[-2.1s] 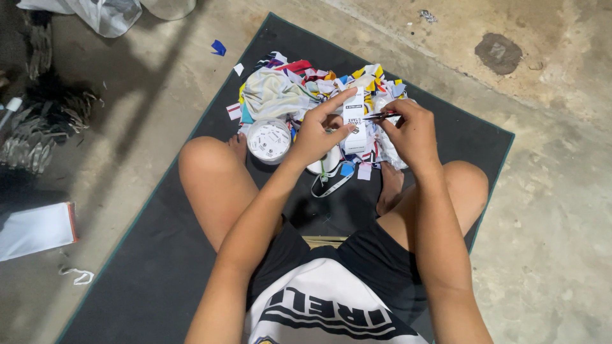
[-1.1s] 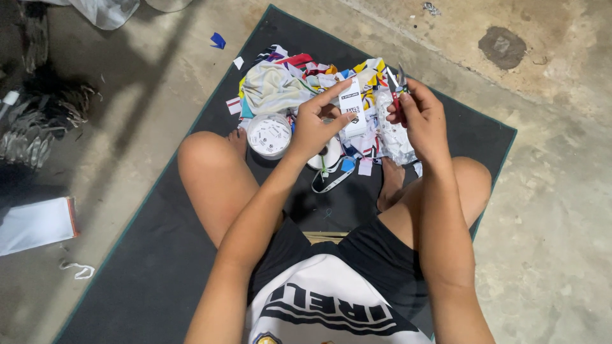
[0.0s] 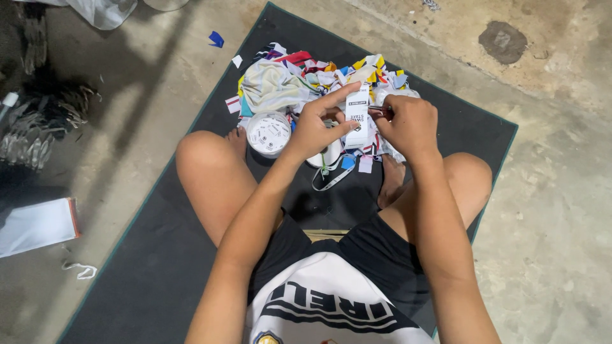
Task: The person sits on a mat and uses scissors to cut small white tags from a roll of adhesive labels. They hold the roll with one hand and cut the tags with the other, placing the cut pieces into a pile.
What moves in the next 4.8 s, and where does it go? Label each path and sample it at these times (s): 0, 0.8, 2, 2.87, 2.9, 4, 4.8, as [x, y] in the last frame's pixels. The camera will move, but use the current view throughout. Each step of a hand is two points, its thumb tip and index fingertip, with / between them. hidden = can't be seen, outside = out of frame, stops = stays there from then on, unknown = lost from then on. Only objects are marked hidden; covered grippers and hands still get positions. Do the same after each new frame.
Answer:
right hand: [375, 114]/[389, 117] [379, 116]/[379, 120] stops

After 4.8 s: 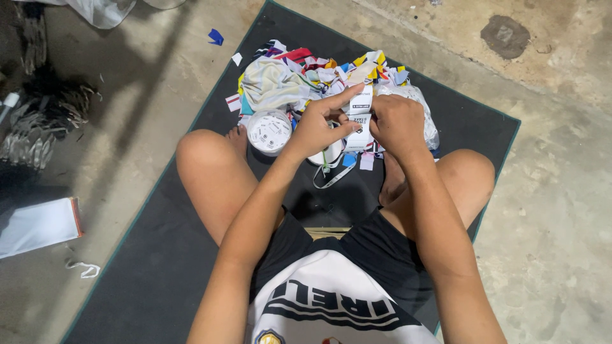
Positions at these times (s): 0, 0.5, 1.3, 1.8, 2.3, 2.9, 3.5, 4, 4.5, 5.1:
red and green thread snips: [372, 115] [371, 114] [394, 89] [428, 86] [423, 95] [409, 102] [407, 103] [402, 105] stops
white printed label strip: [361, 102] [360, 102] [362, 102] [391, 91] [385, 100] [373, 111] [372, 116] [369, 117] [368, 120] [364, 115]
small white printed tag: [359, 132] [357, 131] [358, 131] [304, 116] [264, 128] [265, 133] hidden hidden hidden hidden
left hand: [354, 127]/[358, 91] [354, 127]/[358, 89] [355, 127]/[360, 89] [300, 105]/[284, 85] [269, 131]/[270, 130] [276, 132]/[270, 135] [267, 135]/[261, 126] [275, 141]/[262, 133] [282, 138]/[271, 136] [318, 109]/[321, 107]
right hand: [370, 108]/[377, 120] [370, 108]/[376, 120] [370, 96]/[373, 103] [397, 88]/[400, 93] [392, 98]/[395, 102] [383, 106]/[383, 110] [381, 112]/[377, 115] [378, 113]/[375, 117] stops

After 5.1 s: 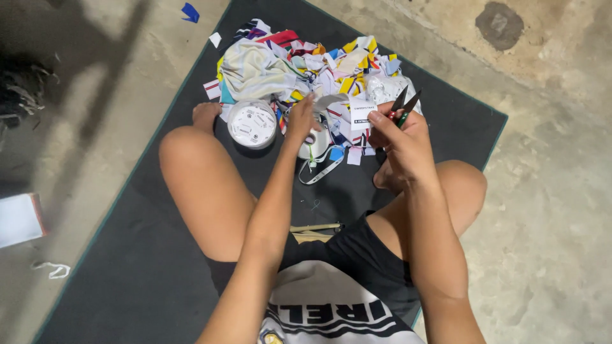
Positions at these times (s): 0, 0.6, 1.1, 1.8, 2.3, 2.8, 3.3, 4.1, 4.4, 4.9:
red and green thread snips: [402, 108] [390, 100] [401, 73] [392, 97] [394, 91] [388, 86] [393, 92] [395, 98] [386, 102] [381, 104]
white printed label strip: [361, 115] [354, 106] [351, 86] [352, 79] [346, 80] [339, 92] [359, 86] [367, 97] stops
left hand: [309, 99]/[313, 96] [352, 82]/[357, 64] [352, 72]/[347, 44] [356, 88]/[347, 36] [351, 87]/[347, 40] [340, 97]/[347, 60] [359, 101]/[365, 58] [366, 118]/[376, 66] [365, 116]/[374, 63] [361, 116]/[370, 69]
right hand: [372, 113]/[372, 117] [363, 107]/[369, 109] [376, 78]/[371, 87] [366, 107]/[370, 107] [375, 101]/[390, 103] [382, 95]/[386, 86] [383, 98]/[390, 93] [390, 100]/[402, 106] [383, 103]/[392, 105] [380, 102]/[386, 105]

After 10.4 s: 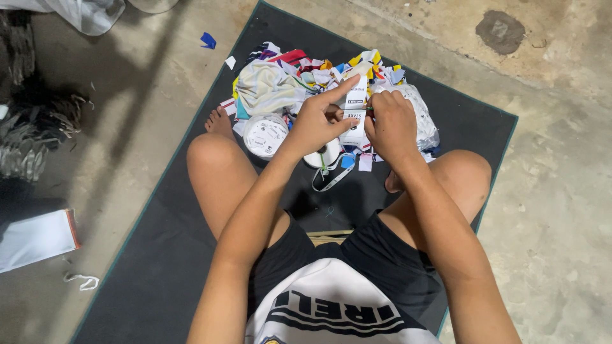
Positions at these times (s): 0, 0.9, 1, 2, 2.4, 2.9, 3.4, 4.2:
red and green thread snips: [369, 110] [390, 94] [396, 97] [406, 93] [398, 99] [392, 101] [384, 103] [385, 102]
white printed label strip: [356, 97] [354, 95] [358, 96] [364, 101] [359, 103] [358, 112] stops
left hand: [356, 122]/[357, 78] [353, 121]/[356, 77] [356, 124]/[359, 81] [346, 100]/[357, 86] [349, 103]/[348, 77] [350, 106]/[345, 77] [347, 104]/[342, 79] [347, 103]/[343, 81]
right hand: [369, 114]/[371, 110] [369, 98]/[381, 96] [366, 101]/[376, 87] [369, 103]/[372, 103] [366, 106]/[373, 94] [363, 106]/[365, 107] [358, 111]/[362, 111] [360, 108]/[362, 113]

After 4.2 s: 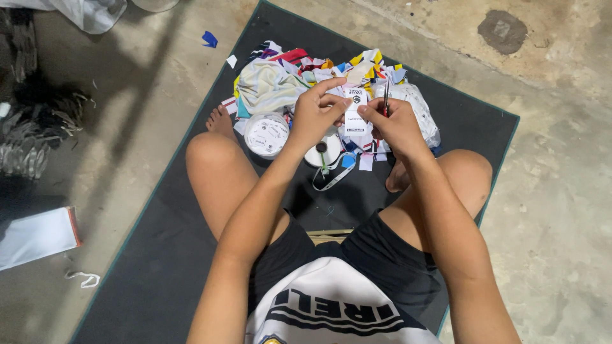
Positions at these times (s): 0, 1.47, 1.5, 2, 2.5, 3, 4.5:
red and green thread snips: [386, 101] [374, 108] stops
left hand: [348, 102]/[344, 80] [342, 100]/[330, 72] stops
right hand: [361, 108]/[363, 112] [356, 122]/[359, 124] [356, 122]/[359, 125] [355, 122]/[359, 122] [356, 121]/[359, 121] [356, 123]/[358, 121] [355, 118]/[357, 120]

